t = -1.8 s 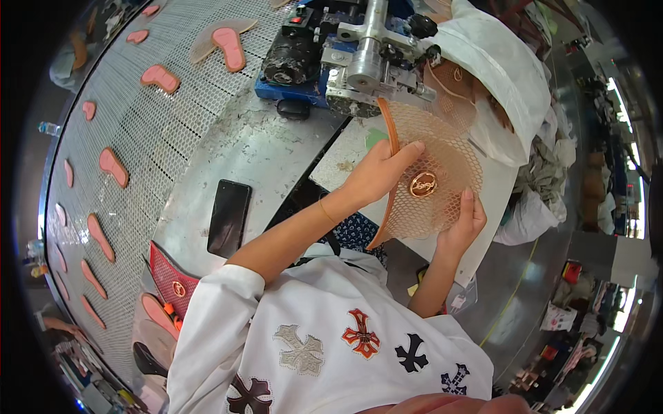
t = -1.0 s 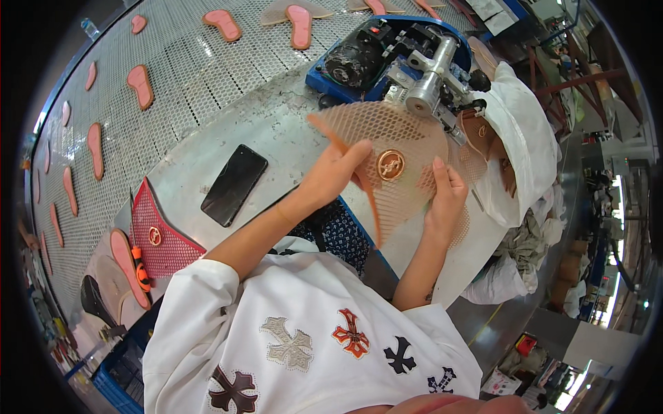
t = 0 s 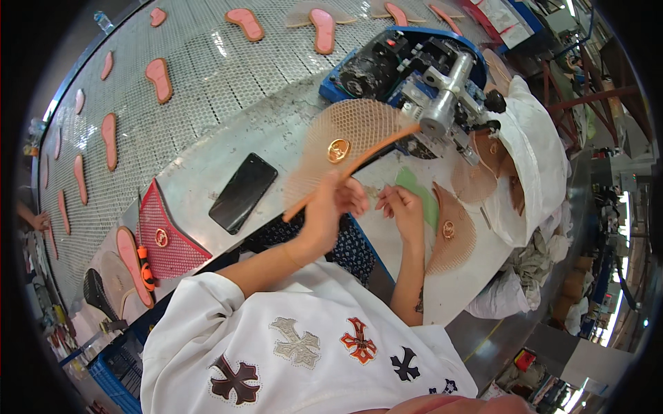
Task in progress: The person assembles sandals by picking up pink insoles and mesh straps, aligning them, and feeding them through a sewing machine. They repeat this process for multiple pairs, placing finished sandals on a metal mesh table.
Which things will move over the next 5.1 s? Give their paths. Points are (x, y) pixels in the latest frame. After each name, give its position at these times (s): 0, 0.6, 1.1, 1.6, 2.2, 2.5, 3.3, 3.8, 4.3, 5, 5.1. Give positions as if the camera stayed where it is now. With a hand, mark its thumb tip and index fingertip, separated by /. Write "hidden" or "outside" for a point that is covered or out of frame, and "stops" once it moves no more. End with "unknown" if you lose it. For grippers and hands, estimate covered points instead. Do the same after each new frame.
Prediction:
tan mesh sandal upper with gold emblem: (342, 148) (205, 66) (237, 64) (241, 60) (255, 52) stops
tan mesh sandal upper with gold emblem: (451, 230) (451, 230) (451, 230) hidden hidden hidden (454, 238) (489, 272) (411, 220) (431, 224) (431, 220)
pink insole with brown rim: (246, 23) (246, 23) (246, 23) (246, 23) (264, 6) (247, 38) (268, 61) stops
left hand: (331, 171)/(358, 193) (225, 61)/(220, 40) (183, 125)/(183, 127) (192, 122)/(191, 124) (196, 123)/(195, 123) (195, 121)/(193, 122) (189, 116)/(190, 117) (220, 104)/(228, 103) (392, 224)/(404, 212) (430, 212)/(435, 219) (429, 207)/(434, 218)
right hand: (387, 189)/(380, 198) (385, 188)/(377, 194) (297, 157)/(298, 152) (228, 80)/(239, 57) (278, 19)/(283, 3) (265, 59)/(281, 37) (426, 228)/(448, 213) (484, 275)/(485, 268) (396, 261)/(424, 233) (458, 248)/(450, 236) (459, 243)/(451, 233)

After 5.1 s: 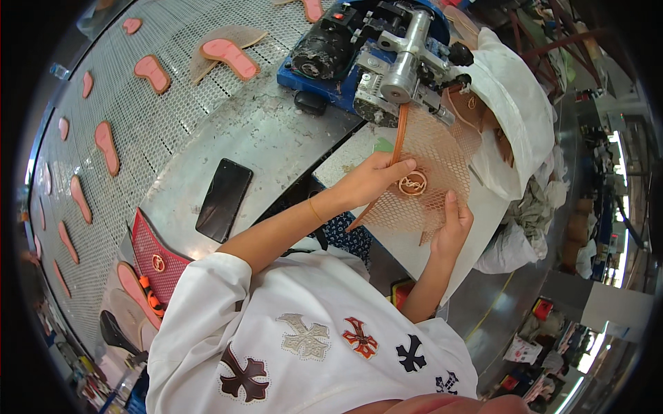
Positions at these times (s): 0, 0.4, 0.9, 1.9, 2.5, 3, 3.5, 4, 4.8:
tan mesh sandal upper with gold emblem: (416, 174) (382, 147) (403, 185) (391, 154) (377, 152) (326, 133) (102, 102) (182, 85) (197, 66)
pink insole with brown rim: (152, 72) (152, 72) (152, 72) (152, 72) (152, 72) (152, 72) (152, 72) (152, 72) (176, 39)
left hand: (413, 162)/(421, 173) (364, 138)/(379, 152) (400, 214)/(404, 211) (370, 131)/(385, 153) (373, 189)/(396, 195) (328, 166)/(360, 156) (114, 114)/(99, 96) (162, 138)/(165, 131) (160, 157)/(158, 152)
right hand: (451, 193)/(441, 185) (423, 152)/(411, 157) (445, 158)/(440, 164) (423, 185)/(416, 185) (434, 138)/(430, 149) (383, 157)/(377, 168) (359, 169)/(355, 178) (348, 183)/(345, 186) (186, 46)/(184, 31)

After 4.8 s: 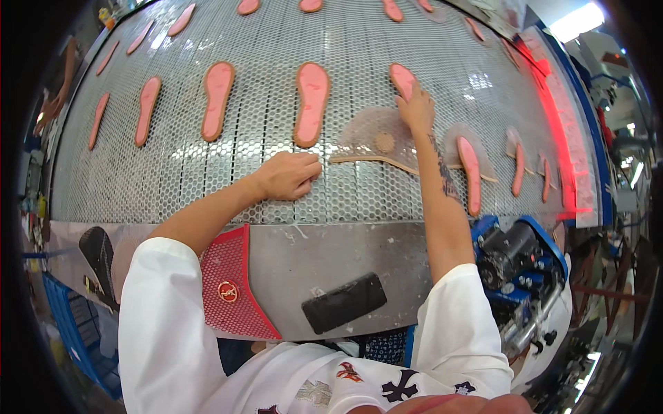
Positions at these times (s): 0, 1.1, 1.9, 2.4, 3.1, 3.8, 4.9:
tan mesh sandal upper with gold emblem: hidden hidden (467, 369) (473, 372) (459, 370) (466, 365) (461, 329)
pink insole with brown rim: (404, 83) (401, 138) (459, 162) stops
left hand: (307, 181)/(310, 176) (308, 177)/(311, 172) (367, 184)/(372, 184) (446, 376)/(465, 361) (458, 382)/(458, 377) (484, 363)/(470, 369) (454, 358)/(454, 376)
right hand: (401, 96)/(412, 81) (393, 166)/(429, 145) (450, 379)/(456, 377) (437, 382)/(461, 373) (468, 400)/(474, 384) (473, 389)/(480, 378) (498, 358)/(488, 356)

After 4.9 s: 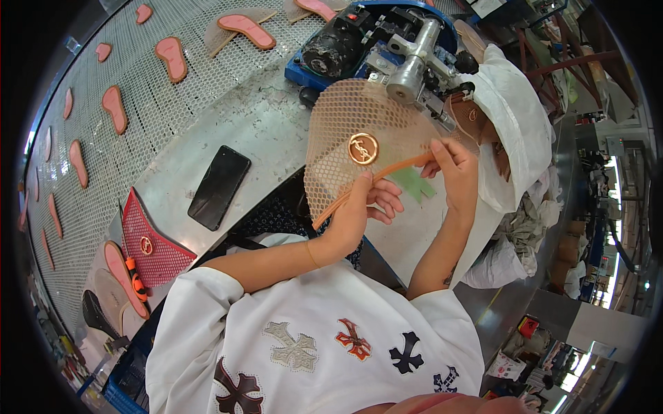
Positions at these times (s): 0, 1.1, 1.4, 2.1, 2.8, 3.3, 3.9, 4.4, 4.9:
tan mesh sandal upper with gold emblem: (365, 143) (162, 91) (175, 83) (202, 63) stops
tan mesh sandal upper with gold emblem: (456, 145) (456, 145) (456, 145) (456, 145) (456, 145) (456, 145) (456, 145) (454, 145) (461, 130)
pink insole with brown rim: (172, 58) (172, 58) (172, 58) (189, 42) (206, 18) (194, 55) (208, 65) stops
left hand: (364, 170)/(396, 196) (173, 100)/(162, 77) (154, 116)/(150, 100) (146, 143)/(141, 141) (146, 142)/(142, 141) (145, 141)/(142, 138) (146, 135)/(143, 135) (142, 119)/(142, 121) (226, 137)/(232, 136)
right hand: (434, 142)/(425, 151) (379, 167)/(369, 171) (354, 176)/(346, 175) (203, 47)/(211, 32) (204, 30)/(223, 1) (179, 64)/(211, 26) (338, 181)/(342, 159) (442, 165)/(465, 154) (460, 164)/(470, 153)

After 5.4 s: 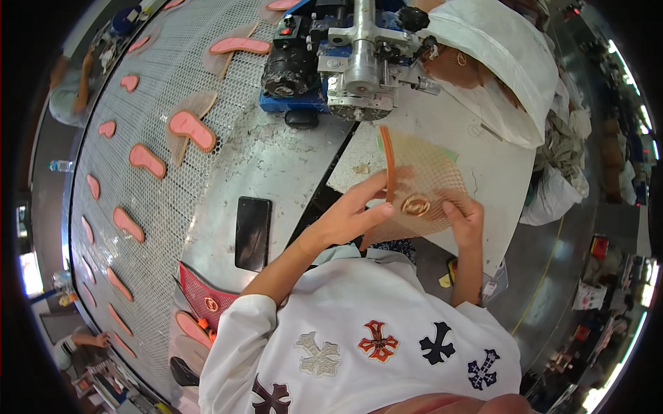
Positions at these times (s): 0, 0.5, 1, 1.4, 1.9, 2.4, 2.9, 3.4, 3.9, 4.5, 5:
tan mesh sandal upper with gold emblem: (414, 190) (424, 169) (379, 148) (365, 161) (343, 148) (200, 179) (170, 171) (176, 157) stops
pink insole with brown rim: (147, 160) (147, 160) (147, 160) (147, 160) (147, 160) (147, 160) (147, 160) (147, 160) (150, 132) (118, 116) (171, 174)
left hand: (393, 205)/(405, 180) (417, 143)/(424, 164) (360, 136)/(375, 135) (360, 182)/(388, 180) (363, 168)/(410, 171) (188, 203)/(173, 180) (186, 198)/(173, 167) (162, 257)/(162, 255) stops
right hand: (444, 204)/(440, 193) (468, 174)/(453, 165) (423, 131)/(407, 134) (411, 131)/(405, 143) (439, 118)/(425, 135) (389, 167)/(385, 174) (392, 163)/(387, 171) (275, 184)/(274, 181) (164, 127)/(155, 107) (127, 132)/(132, 91) (186, 178)/(183, 151)

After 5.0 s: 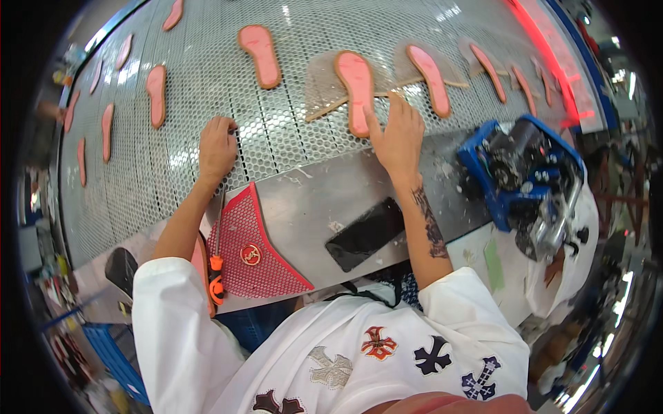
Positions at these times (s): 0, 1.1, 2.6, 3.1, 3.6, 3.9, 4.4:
pink insole with brown rim: (356, 91) (385, 72) (403, 76) (417, 64) (438, 98) stops
left hand: (228, 135)/(231, 127) (357, 97)/(368, 81) (396, 109)/(384, 70) (406, 90)/(382, 54) (391, 95)/(378, 67) (373, 124)/(361, 79) (328, 175)/(314, 133)
right hand: (369, 115)/(392, 94) (488, 282)/(505, 279) (489, 280)/(504, 278) unknown

